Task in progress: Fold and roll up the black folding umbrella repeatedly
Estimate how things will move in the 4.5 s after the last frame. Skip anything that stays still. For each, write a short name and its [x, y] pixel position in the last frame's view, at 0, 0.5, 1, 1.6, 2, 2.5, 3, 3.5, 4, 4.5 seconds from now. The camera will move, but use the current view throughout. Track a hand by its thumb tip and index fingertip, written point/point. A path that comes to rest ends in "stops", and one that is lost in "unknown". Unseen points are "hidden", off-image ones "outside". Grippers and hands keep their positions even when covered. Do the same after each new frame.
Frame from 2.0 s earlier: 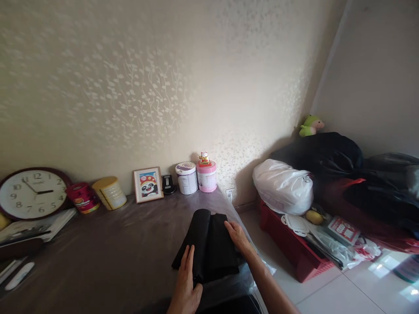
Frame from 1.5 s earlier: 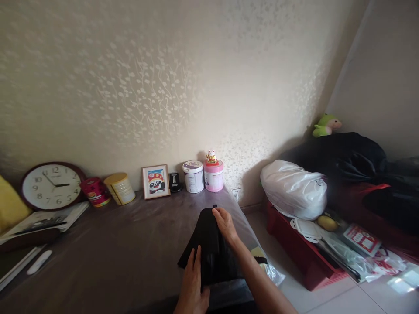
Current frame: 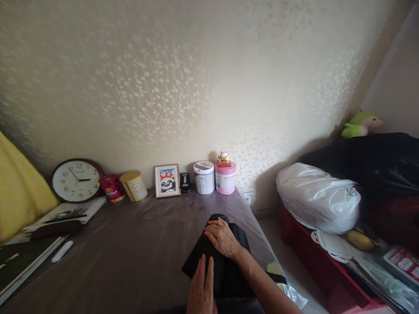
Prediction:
left hand: [206, 299]/[211, 260] [207, 298]/[209, 258] [206, 293]/[204, 256] [207, 294]/[208, 256] [207, 301]/[207, 258] [207, 297]/[207, 263] [211, 297]/[218, 267] [203, 293]/[212, 259] [202, 297]/[205, 256] [201, 294]/[204, 255]

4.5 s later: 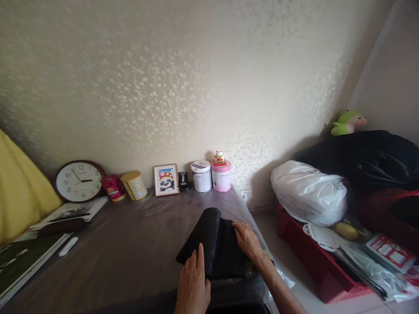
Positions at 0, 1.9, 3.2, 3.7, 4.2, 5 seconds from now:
black folding umbrella: [211, 244] [207, 243] [208, 247] [204, 251] [205, 248] [209, 247]
left hand: [199, 279]/[201, 245] [196, 277]/[190, 248] [196, 285]/[194, 250] [195, 284]/[191, 258] [202, 276]/[200, 248] [201, 282]/[197, 249]

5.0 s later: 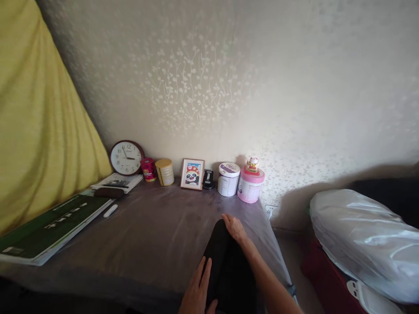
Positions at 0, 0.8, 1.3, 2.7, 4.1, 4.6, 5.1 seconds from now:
left hand: [207, 301]/[210, 261] [201, 309]/[208, 260] [203, 313]/[207, 261] [209, 294]/[213, 268] [198, 305]/[200, 256] [200, 307]/[202, 258] [203, 311]/[205, 260]
right hand: [225, 216]/[222, 220] [247, 257]/[247, 255] [232, 235]/[228, 234] [202, 252]/[196, 257] [252, 250]/[249, 245] [243, 243]/[243, 250] [231, 229]/[230, 237]

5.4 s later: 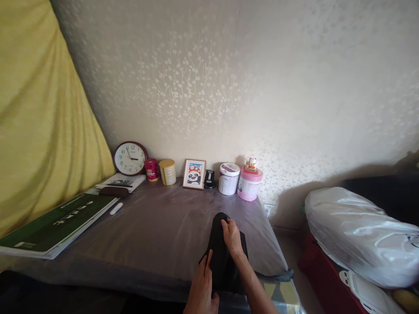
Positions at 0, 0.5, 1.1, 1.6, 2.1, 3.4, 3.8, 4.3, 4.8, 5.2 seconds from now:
left hand: [209, 298]/[211, 254] [207, 294]/[205, 259] [214, 288]/[216, 253] [207, 295]/[210, 253] [208, 291]/[211, 253] [207, 292]/[208, 251] [205, 292]/[206, 253] [203, 289]/[202, 261] [207, 283]/[210, 254] [205, 285]/[204, 255]
right hand: [224, 221]/[223, 222] [216, 225]/[212, 229] [212, 232]/[207, 234] [213, 226]/[208, 229] [242, 220]/[238, 218] [231, 225]/[228, 227] [217, 224]/[219, 221] [209, 229]/[206, 232] [208, 231]/[204, 234] [204, 241]/[199, 244]

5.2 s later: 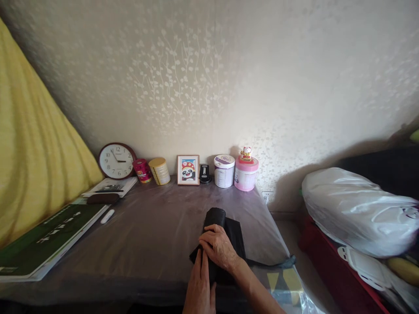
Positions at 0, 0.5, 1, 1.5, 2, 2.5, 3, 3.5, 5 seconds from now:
right hand: [203, 239]/[198, 242] [208, 216]/[204, 219] [244, 218]/[239, 218] [236, 230]/[237, 228] [223, 224]/[222, 220] [211, 227]/[213, 221] [207, 231]/[203, 228] [207, 230]/[201, 227] [228, 229]/[222, 224]

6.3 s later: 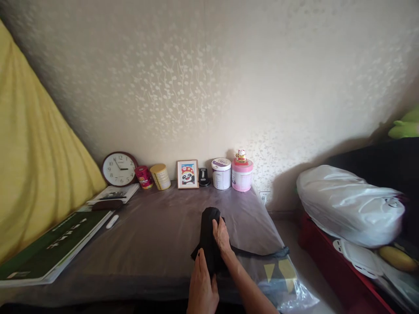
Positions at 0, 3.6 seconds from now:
right hand: [214, 221]/[216, 216] [206, 227]/[207, 223]

